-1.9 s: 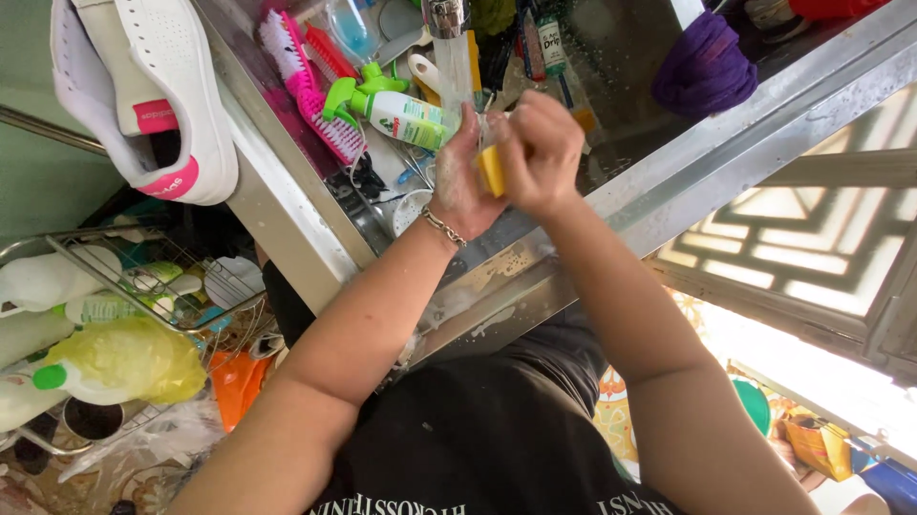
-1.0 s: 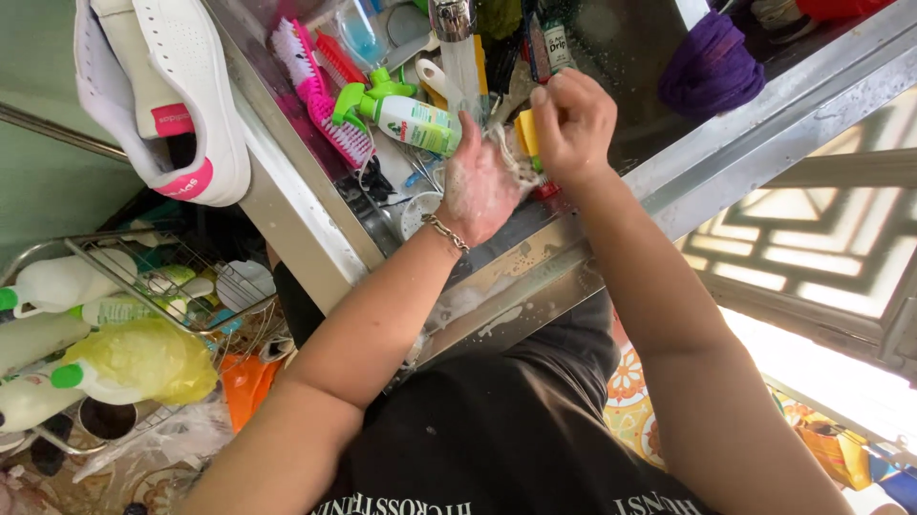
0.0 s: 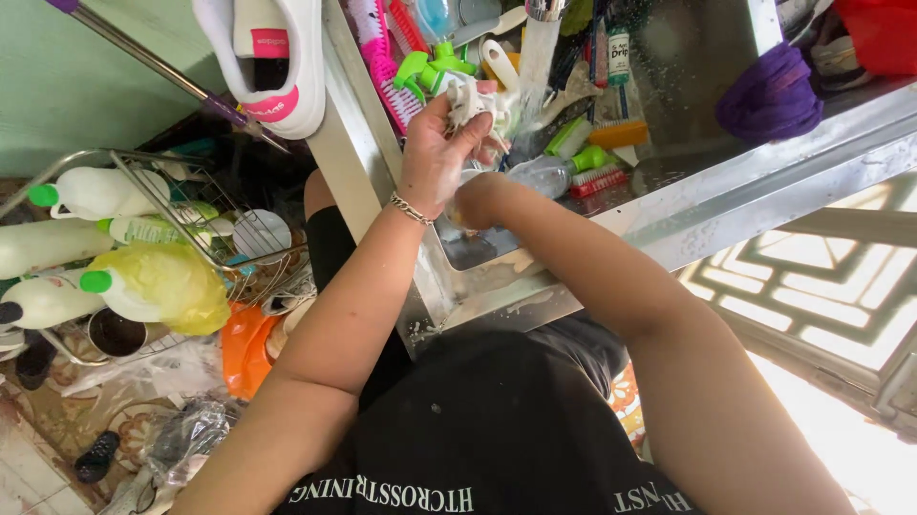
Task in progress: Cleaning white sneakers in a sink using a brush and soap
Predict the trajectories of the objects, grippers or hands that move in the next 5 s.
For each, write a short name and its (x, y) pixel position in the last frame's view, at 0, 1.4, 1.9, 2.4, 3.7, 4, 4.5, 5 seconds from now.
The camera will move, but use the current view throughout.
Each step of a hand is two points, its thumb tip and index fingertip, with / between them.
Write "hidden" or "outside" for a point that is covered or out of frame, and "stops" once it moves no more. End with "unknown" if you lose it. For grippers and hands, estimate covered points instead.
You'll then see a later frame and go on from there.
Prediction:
yellow scrub brush: hidden (585, 146) (556, 177) (556, 172) (731, 46) (717, 49) (628, 89) (628, 89)
bunch of white shoelaces: (470, 104) (539, 157) hidden hidden (550, 21) (565, 96) (564, 116) (581, 99)
left hand: (490, 115)/(495, 88) (568, 183)/(558, 181) (569, 178)/(558, 176) (568, 173)/(556, 170) (510, 37)/(552, 17) (543, 53)/(580, 75) (552, 59)/(570, 94) (542, 60)/(577, 41)
right hand: (478, 213)/(475, 207) (580, 113)/(597, 141) (562, 133)/(571, 155) (547, 132)/(565, 159) (769, 28)/(686, 36) (749, 18)/(700, 34) (628, 66)/(637, 45) (614, 65)/(587, 55)

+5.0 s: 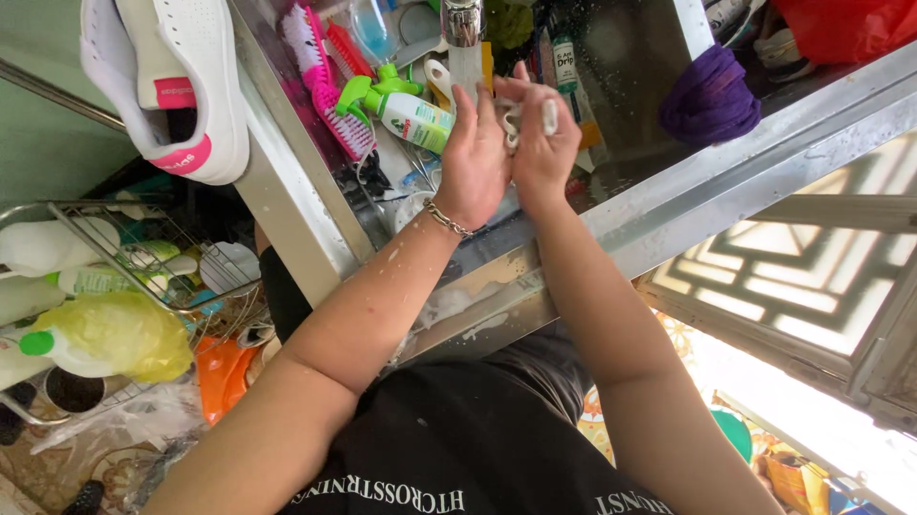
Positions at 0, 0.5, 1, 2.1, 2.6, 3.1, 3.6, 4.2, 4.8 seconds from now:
bunch of white shoelaces: (513, 123) (519, 122) hidden hidden hidden (459, 80) (461, 86) hidden hidden
left hand: (464, 90)/(505, 65) (470, 81)/(528, 79) (451, 113)/(510, 69) (427, 85)/(467, 101) (441, 55)/(452, 50) (457, 53)/(462, 68) (460, 73)/(468, 76) (470, 80)/(472, 66) (478, 64)/(480, 73)
right hand: (539, 88)/(514, 79) (511, 112)/(503, 91) (458, 173)/(463, 103) (474, 128)/(479, 82) (465, 41)/(445, 42) (439, 57)/(448, 39) (462, 50)/(449, 51) (460, 69)/(457, 45) (489, 63)/(502, 39)

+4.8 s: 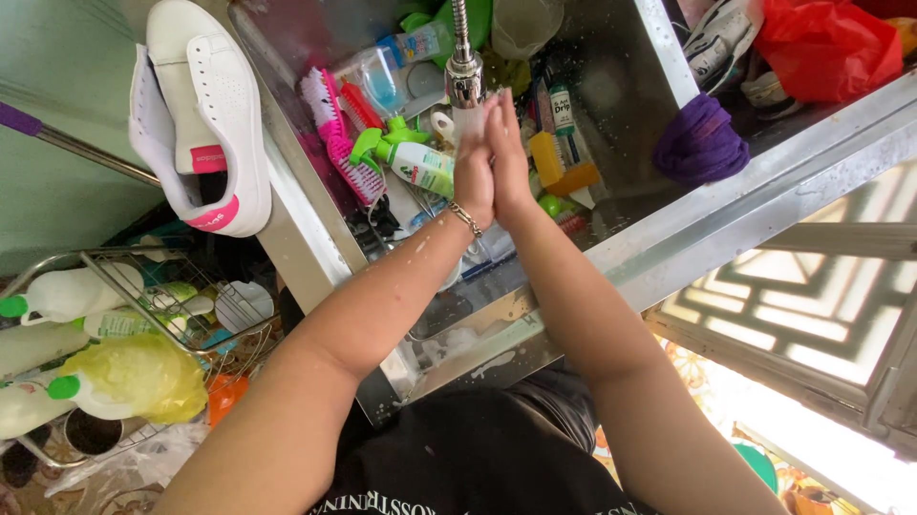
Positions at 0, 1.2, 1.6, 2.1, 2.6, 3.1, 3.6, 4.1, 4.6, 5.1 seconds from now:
bunch of white shoelaces: hidden hidden hidden (479, 150) (473, 127) (474, 124) (476, 120) (491, 122) (500, 125) (488, 115)
left hand: (484, 113)/(487, 119) (497, 147)/(547, 139) (479, 138)/(517, 117) (428, 122)/(469, 108) (418, 92)/(448, 78) (494, 104)/(495, 101) (438, 82)/(462, 82) (471, 116)/(495, 108) (508, 109)/(502, 107) (433, 100)/(464, 86)
right hand: (494, 112)/(506, 89) (508, 170)/(510, 112) (481, 187)/(474, 136) (478, 146)/(472, 121) (472, 96)/(463, 95) (473, 100)/(473, 111) (497, 90)/(484, 123) (532, 89)/(511, 67) (508, 123)/(509, 93) (528, 105)/(525, 81)

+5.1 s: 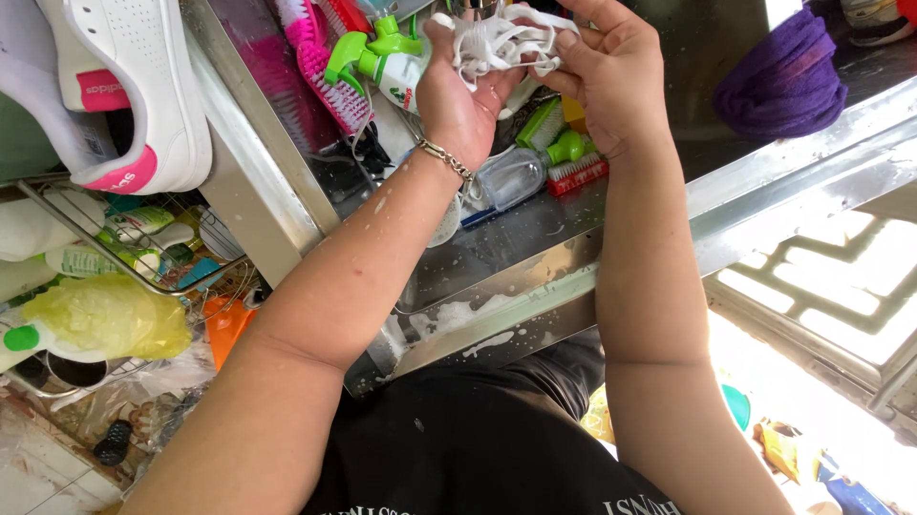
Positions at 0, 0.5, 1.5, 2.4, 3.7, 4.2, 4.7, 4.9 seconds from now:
bunch of white shoelaces: (502, 46) (504, 57) hidden (478, 60) (504, 117) (565, 88) (584, 52) (593, 37)
white sneaker with pink tabs: (107, 72) (107, 72) (107, 72) (107, 72) (449, 85) (537, 42) (556, 28) (561, 21)
left hand: (430, 20)/outside (488, 92)/(476, 19) (467, 31)/(495, 69) outside (451, 124)/(435, 85) (521, 85)/(512, 78) (552, 32)/(504, 58) (557, 4)/(504, 52)
right hand: (557, 37)/outside (564, 68)/(551, 6) (480, 58)/(441, 67) (520, 19)/(481, 12) (475, 69)/(456, 64) (546, 44)/(543, 29) (563, 17)/(551, 20) outside

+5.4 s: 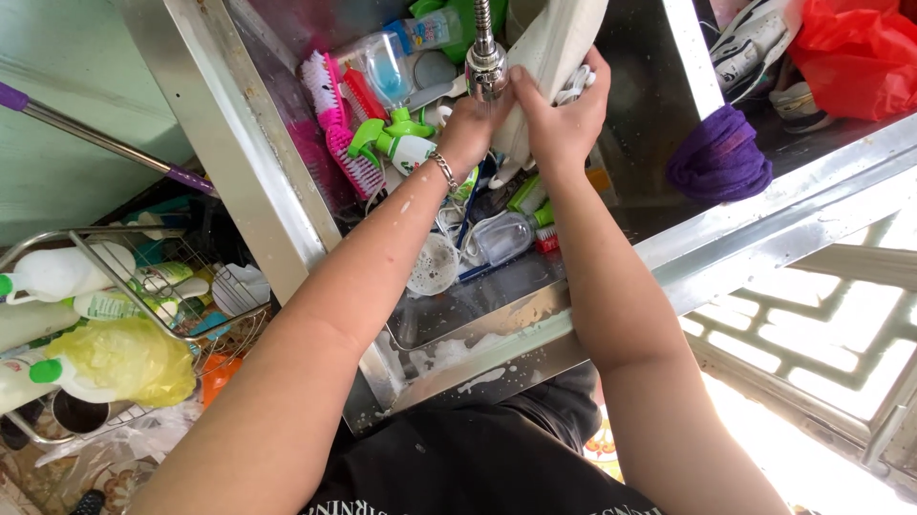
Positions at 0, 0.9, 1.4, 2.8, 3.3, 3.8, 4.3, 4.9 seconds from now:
bunch of white shoelaces: (576, 86) (532, 149) hidden (598, 138) (484, 159) (479, 118) (488, 146) hidden
white sneaker with pink tabs: (547, 74) (497, 103) (484, 140) (548, 167) (400, 209) (374, 342) (368, 359) (343, 351)
left hand: (516, 84)/(524, 97) (483, 140)/(482, 98) (457, 129)/(450, 114) (527, 172)/(506, 117) (369, 238)/(385, 223) (345, 364)/(349, 346) (337, 366)/(326, 334) (311, 289)/(298, 285)
right hand: (519, 70)/(583, 48) (516, 89)/(493, 99) (473, 135)/(488, 146) (548, 163)/(576, 147) (498, 125)/(475, 121) (512, 71)/(489, 88) (529, 87)/(513, 132) (361, 399)/(323, 407)

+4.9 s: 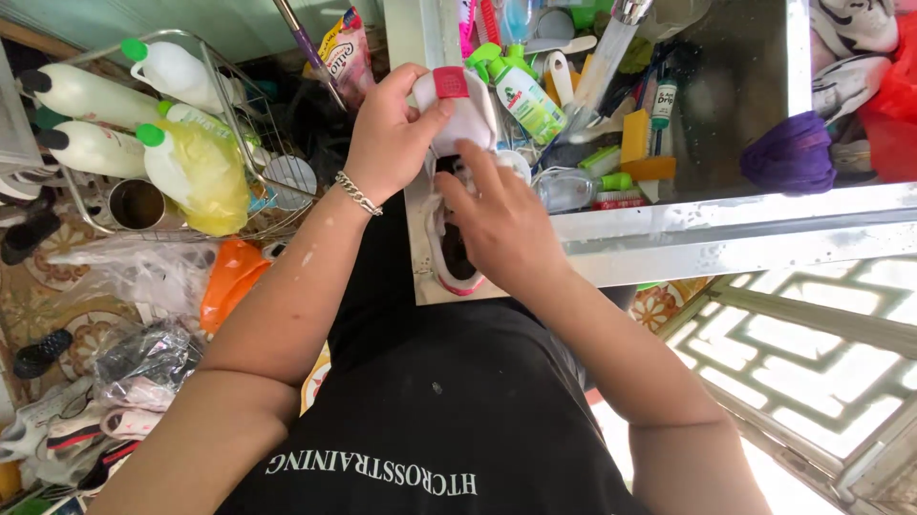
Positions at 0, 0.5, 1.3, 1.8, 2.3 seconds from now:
white sneaker with pink tabs: (461, 164) (470, 176) (457, 182) (462, 176) (565, 253)
left hand: (454, 105)/(443, 99) (466, 139)/(458, 132) (451, 153)/(446, 150) (439, 193)/(451, 188) (547, 230)/(533, 263)
right hand: (470, 200)/(446, 186) (446, 255)/(443, 210) (481, 228)/(474, 215) (451, 251)/(442, 239) (623, 240)/(638, 218)

